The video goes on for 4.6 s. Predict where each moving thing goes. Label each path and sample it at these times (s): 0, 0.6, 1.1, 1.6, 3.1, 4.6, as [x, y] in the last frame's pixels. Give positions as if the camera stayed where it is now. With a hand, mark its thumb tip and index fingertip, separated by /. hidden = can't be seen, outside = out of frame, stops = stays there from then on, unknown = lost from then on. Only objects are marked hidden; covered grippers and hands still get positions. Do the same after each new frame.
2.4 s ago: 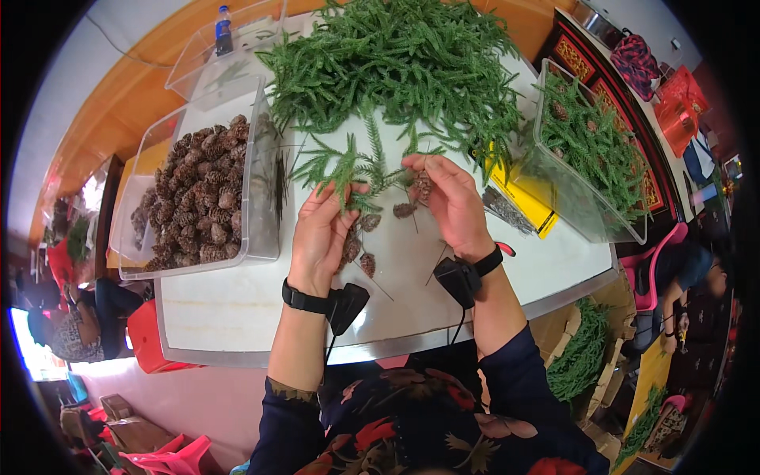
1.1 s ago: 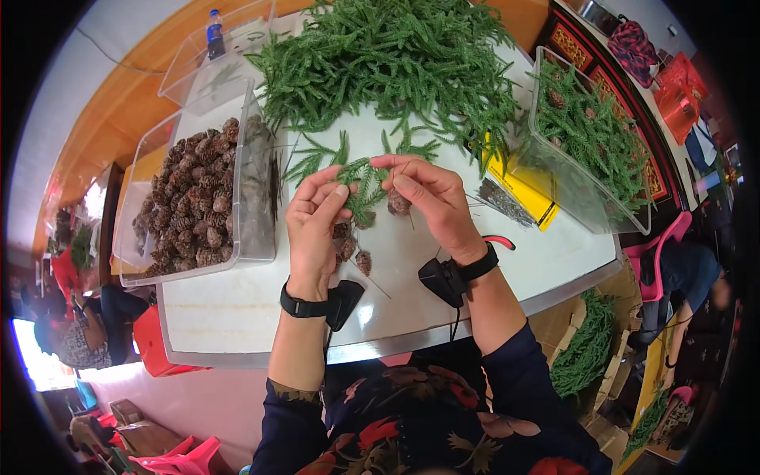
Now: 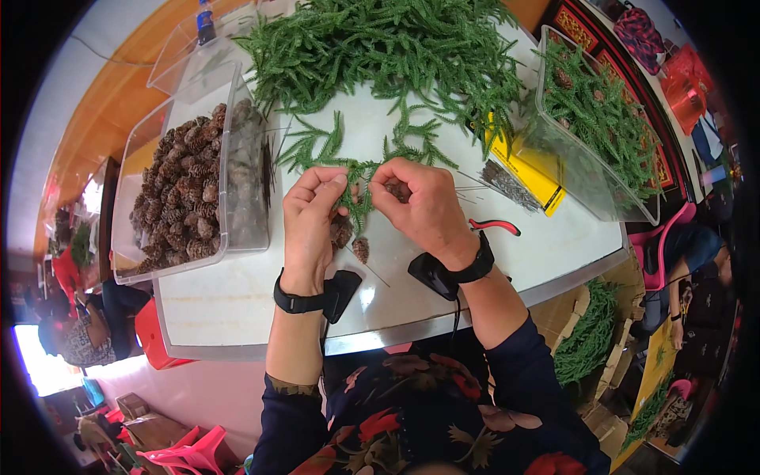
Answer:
green artificial pine sprig: [359, 190] [361, 199] [352, 195] [351, 172] [368, 200] [364, 207]
small brown pine cone on a wire: [398, 190] [381, 182] [363, 185] hidden hidden hidden
left hand: [341, 176]/[346, 172] [347, 179]/[352, 172] [340, 178]/[341, 170] [353, 181]/[348, 177] [361, 189]/[364, 178] [359, 194]/[363, 186]
right hand: [377, 187]/[383, 183] [374, 187]/[380, 171] [363, 196]/[375, 171] [358, 206]/[370, 193] [374, 174]/[377, 169] [384, 183]/[387, 161]

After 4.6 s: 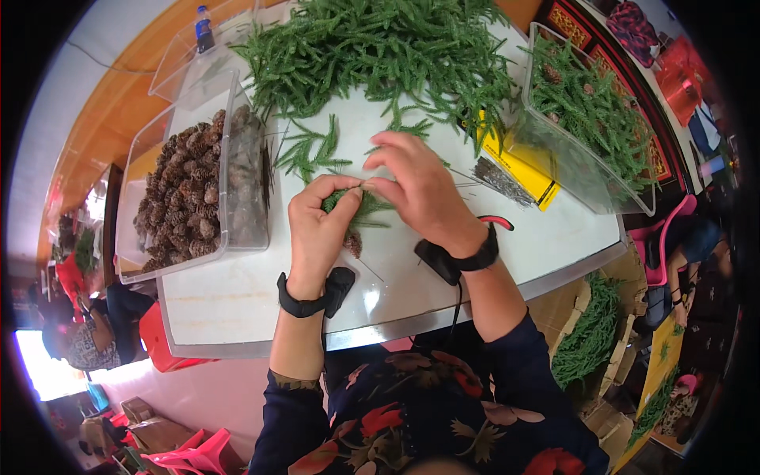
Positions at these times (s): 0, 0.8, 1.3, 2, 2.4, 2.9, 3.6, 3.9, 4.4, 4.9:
green artificial pine sprig: [360, 205] [369, 229] [366, 266] [366, 287] [378, 303] [397, 346] [391, 360] [389, 362] [362, 325] [357, 345]
red and black needle-nose pliers: [489, 223] [473, 226] [449, 244] [406, 275] [405, 286] [425, 298] [413, 298] [413, 300] [414, 302] [412, 315]
left hand: [355, 192]/[359, 185] [361, 221]/[360, 206] [355, 264]/[351, 256] [357, 284]/[356, 275] [373, 291]/[375, 281] [381, 320]/[393, 313] [365, 324]/[382, 331] [371, 328]/[378, 333] [349, 309]/[348, 298] [335, 336]/[335, 324]
right hand: [379, 181]/[380, 160] [475, 246]/[479, 212] [453, 262]/[455, 229] [387, 277]/[394, 274] [400, 293]/[402, 285] [449, 277]/[421, 280] [434, 272]/[405, 281] [432, 277]/[411, 284] [435, 308]/[432, 292] [445, 322]/[430, 299]

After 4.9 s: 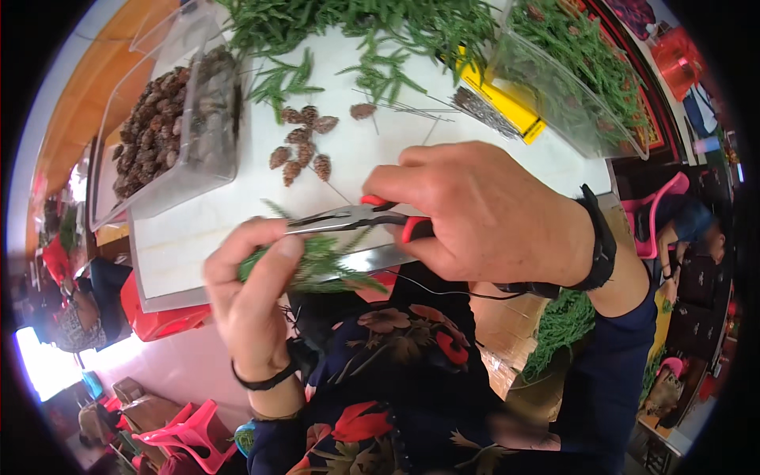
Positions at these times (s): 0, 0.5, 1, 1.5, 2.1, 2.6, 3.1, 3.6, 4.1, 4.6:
green artificial pine sprig: [315, 261] [349, 316] [329, 261] [339, 306] [327, 260] [323, 259] [327, 263] [331, 260] [334, 256] [340, 262]
red and black needle-nose pliers: [375, 216] [384, 225] [377, 219] [375, 220] [378, 218] [383, 238] [384, 242] [387, 231] [386, 236] [385, 225]
left hand: [288, 249]/[289, 234] [321, 264]/[337, 264] [320, 241]/[326, 232] [317, 262]/[326, 253] [320, 241]/[326, 230] [311, 238]/[317, 229] [313, 239]/[321, 237] [324, 246]/[328, 235] [325, 247]/[327, 230] [331, 247]/[334, 231]
right hand: [418, 237]/[399, 205] [410, 220]/[369, 209] [405, 233]/[395, 215] [386, 214]/[362, 203] [405, 250]/[398, 228] [404, 266]/[415, 244] [402, 273]/[395, 246] [396, 261]/[387, 228] [397, 268]/[388, 236] [417, 229]/[395, 199]

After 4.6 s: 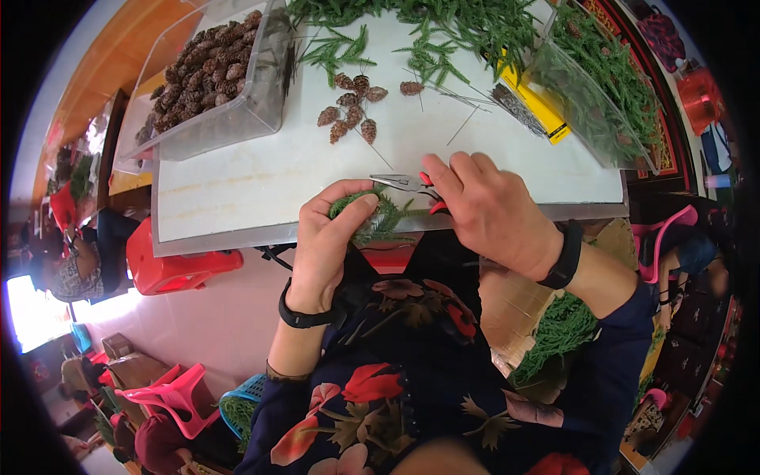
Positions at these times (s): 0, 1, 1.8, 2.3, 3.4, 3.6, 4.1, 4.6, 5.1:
green artificial pine sprig: [375, 217] [356, 198] [379, 205] [385, 215] [452, 273] [431, 246] [458, 223] [456, 234] [389, 218]
red and black needle-nose pliers: [424, 188] [432, 207] [438, 209] [435, 217] [498, 279] [479, 256] [515, 244] [510, 252] [438, 228]
left hand: [371, 201]/[374, 188] [371, 192]/[360, 174] [381, 204]/[378, 187] [384, 208]/[384, 193] [456, 273]/[463, 258] [432, 256]/[433, 239] [421, 295]/[418, 232] [189, 235]/[166, 224] [369, 211]/[380, 203]
right hand: [451, 196]/[437, 165] [433, 242]/[423, 198] [433, 240]/[421, 197] [436, 251]/[433, 215] [492, 301]/[498, 278] [478, 284]/[480, 257] [507, 270]/[504, 253] [503, 279]/[499, 263] [439, 260]/[437, 235]

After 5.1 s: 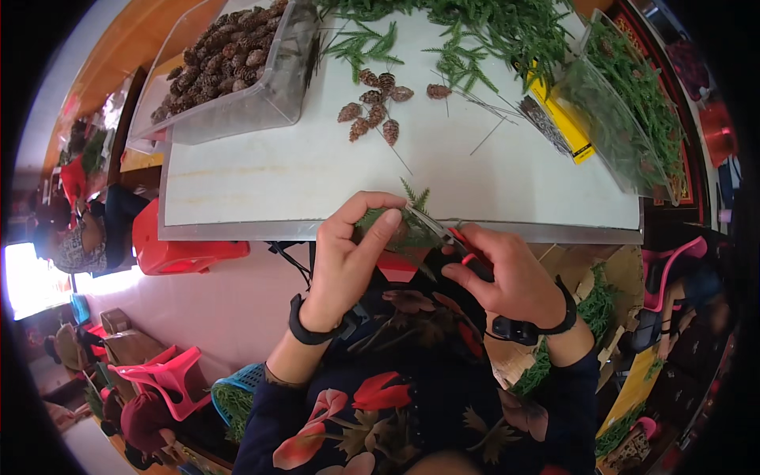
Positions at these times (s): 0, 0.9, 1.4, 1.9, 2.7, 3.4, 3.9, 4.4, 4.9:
green artificial pine sprig: [405, 226] [355, 284] [372, 221] [374, 218] [371, 219] [358, 215] [351, 218] [357, 223] [362, 220]
red and black needle-nose pliers: [455, 241] [421, 234] [435, 208] [422, 213] [416, 220] [418, 213] [403, 218] stops
left hand: [385, 217]/[398, 210] [352, 238]/[369, 234] [367, 208]/[367, 194] [363, 207]/[360, 191] [363, 210]/[360, 196] [367, 213]/[354, 200] [368, 217]/[350, 204] [373, 222]/[356, 209] [367, 219]/[359, 209]
right hand: [453, 274]/[453, 248] [433, 256]/[421, 221] [435, 239]/[429, 202] [419, 244]/[417, 209] [415, 249]/[429, 223] [414, 244]/[420, 209] [399, 253]/[408, 223] [399, 253]/[405, 226] [400, 253]/[405, 231]

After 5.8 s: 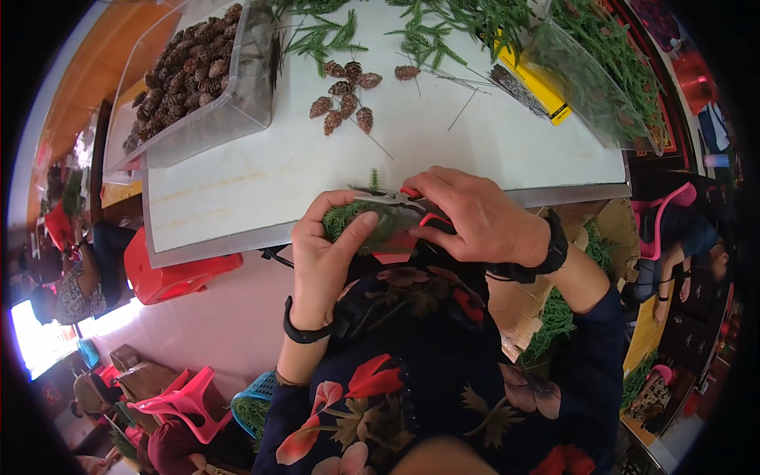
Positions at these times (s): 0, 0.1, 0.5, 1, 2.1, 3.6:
green artificial pine sprig: [373, 223] [374, 236] [376, 247] [378, 260] [387, 247] hidden
red and black needle-nose pliers: [413, 205] [417, 206] [422, 205] [423, 210] [433, 210] [642, 67]
left hand: [371, 216]/[363, 200] [368, 218]/[366, 203] [359, 218]/[365, 205] [361, 220]/[372, 212] [374, 228]/[376, 214] [336, 198]/[331, 199]
right hand: [423, 230]/[413, 191] [431, 228]/[417, 191] [440, 224]/[422, 190] [440, 224]/[422, 194] [447, 225]/[436, 197] [625, 49]/[627, 58]

